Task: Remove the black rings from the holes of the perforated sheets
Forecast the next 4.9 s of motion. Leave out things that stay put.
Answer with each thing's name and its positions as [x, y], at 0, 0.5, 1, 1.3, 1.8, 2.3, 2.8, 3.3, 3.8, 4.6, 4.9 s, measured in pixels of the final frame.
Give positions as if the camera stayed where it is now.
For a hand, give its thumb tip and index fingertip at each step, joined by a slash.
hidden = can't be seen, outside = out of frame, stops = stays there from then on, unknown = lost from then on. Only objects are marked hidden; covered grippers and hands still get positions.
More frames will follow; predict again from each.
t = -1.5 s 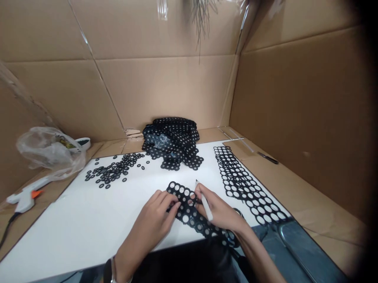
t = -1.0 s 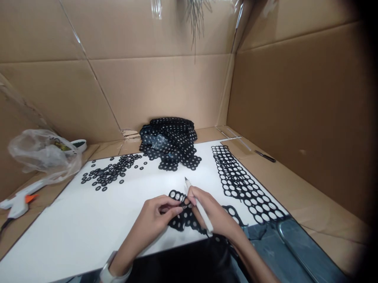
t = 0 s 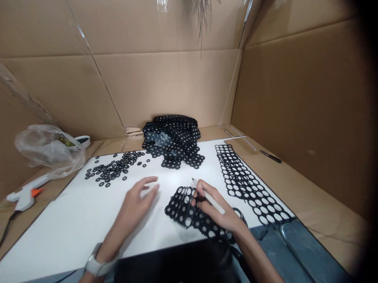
black perforated sheet: [196, 216] [197, 216] [194, 221] [191, 220] [193, 224] [190, 220] [192, 224] [191, 240] [195, 217] [196, 220] [190, 222]
white pen-shaped tool: [210, 197] [203, 204] [204, 208] [206, 207] [202, 211] [199, 214] [203, 207] [206, 217] [204, 202] [189, 187] [175, 187]
small black ring: hidden hidden hidden hidden hidden hidden hidden hidden [131, 181] [123, 179] [123, 179]
left hand: [156, 185]/[155, 177] [178, 197]/[183, 195] [182, 203]/[178, 216] [169, 191]/[165, 207] [149, 184]/[147, 178] [182, 220]/[178, 226] [182, 215]/[175, 222] [171, 219]/[178, 234] [135, 183]/[133, 173] [159, 195]/[157, 189] [155, 198]/[159, 192]
right hand: [196, 203]/[204, 199] [191, 204]/[199, 198] [187, 209]/[198, 205] [185, 205]/[199, 204] [193, 214]/[197, 207] [197, 212]/[195, 209] [193, 210]/[198, 206] [188, 221]/[199, 216] [195, 202]/[200, 199] [173, 202]/[184, 186] [166, 195]/[171, 185]

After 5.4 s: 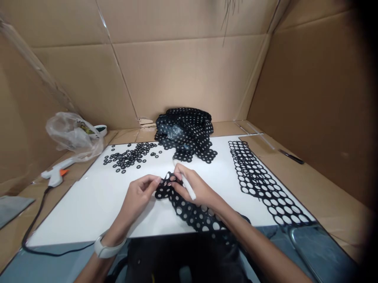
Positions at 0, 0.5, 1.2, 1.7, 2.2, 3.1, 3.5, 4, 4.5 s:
black perforated sheet: [196, 213] [201, 203] [192, 172] [192, 171] [193, 170] [196, 169] stops
white pen-shaped tool: [187, 184] [189, 169] [190, 151] [187, 161] [186, 163] [186, 171] [182, 174] [190, 169] [186, 172]
left hand: [161, 177]/[162, 183] [149, 156]/[148, 155] [165, 168]/[162, 169] [165, 165]/[162, 167] [164, 165]/[160, 170] [164, 165]/[161, 168] [163, 165]/[159, 170] [170, 165]/[166, 172] [168, 166]/[162, 172]
right hand: [175, 185]/[181, 180] [180, 173]/[186, 168] [174, 143]/[180, 153] [175, 157]/[174, 163] [177, 161]/[174, 167] [176, 171]/[171, 174] [173, 172]/[168, 174] [181, 169]/[180, 174] [178, 171]/[176, 175]

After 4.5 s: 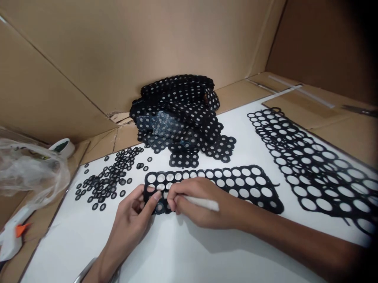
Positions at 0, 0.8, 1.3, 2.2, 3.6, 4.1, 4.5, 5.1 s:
black perforated sheet: [214, 187] [212, 184] [204, 189] [203, 186] [212, 189] [200, 184] stops
white pen-shaped tool: [194, 201] [200, 201] [220, 186] [215, 195] [230, 182] [224, 186] [217, 199] [230, 185]
left hand: [161, 192]/[157, 199] [169, 194]/[165, 196] [177, 191]/[165, 191] [177, 193]/[165, 201] [196, 187]/[190, 215] [189, 185]/[184, 205] [188, 185]/[181, 225] [193, 185]/[187, 216]
right hand: [179, 201]/[177, 213] [184, 200]/[185, 213] [202, 189]/[202, 204] [197, 197]/[195, 212] [211, 186]/[213, 200] [207, 191]/[203, 203] [203, 199]/[197, 208] [212, 190]/[206, 199]

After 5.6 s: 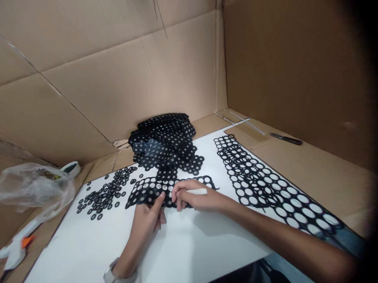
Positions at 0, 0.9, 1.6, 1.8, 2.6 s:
white pen-shaped tool: [191, 192] [195, 189] [194, 192] [190, 196] [198, 189]
right hand: [178, 196]/[174, 202] [182, 190]/[178, 191] [184, 193]/[182, 192] [181, 197]/[179, 195] [185, 191]/[183, 189]

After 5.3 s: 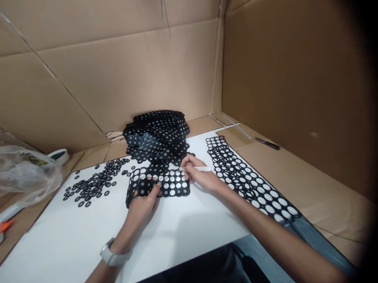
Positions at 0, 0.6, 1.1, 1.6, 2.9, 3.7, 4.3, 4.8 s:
black perforated sheet: hidden [159, 185] [160, 186] [164, 183] [164, 181] [163, 188] [166, 181] [166, 183]
white pen-shaped tool: [197, 169] [177, 166] [179, 173] [178, 176] [180, 173] [176, 179] [181, 171] [180, 171]
right hand: [184, 164]/[182, 166] [165, 186]/[173, 167] [168, 188]/[174, 173] [166, 189]/[173, 177] [168, 189]/[178, 174] [156, 193]/[173, 180] [171, 178]/[177, 172] [166, 188]/[179, 173]

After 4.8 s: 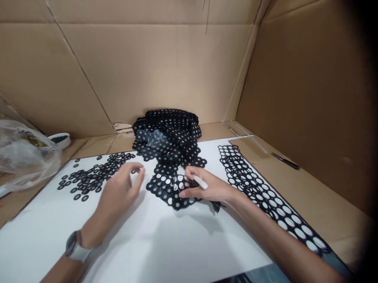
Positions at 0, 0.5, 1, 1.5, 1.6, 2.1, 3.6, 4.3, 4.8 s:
black perforated sheet: [178, 189] [177, 191] [178, 187] [186, 187] [188, 188] [184, 189] [192, 194] [195, 191] [190, 194]
white pen-shaped tool: [196, 178] [194, 184] [200, 175] [202, 174] [202, 172] [198, 180] [208, 185] [210, 183] [206, 188]
left hand: [144, 173]/[142, 171] [168, 195]/[164, 204] [145, 173]/[142, 189] [145, 175]/[144, 170] [165, 185]/[164, 186] [187, 204]/[179, 205] [174, 189]/[172, 205] [146, 176]/[145, 164] [182, 201]/[177, 203]
right hand: [179, 195]/[194, 180] [172, 199]/[188, 184] [180, 181]/[195, 174] [202, 184]/[201, 173] [201, 183]/[199, 172] [189, 198]/[196, 179] [188, 195]/[203, 186] [199, 192]/[205, 183] [196, 194]/[199, 188]

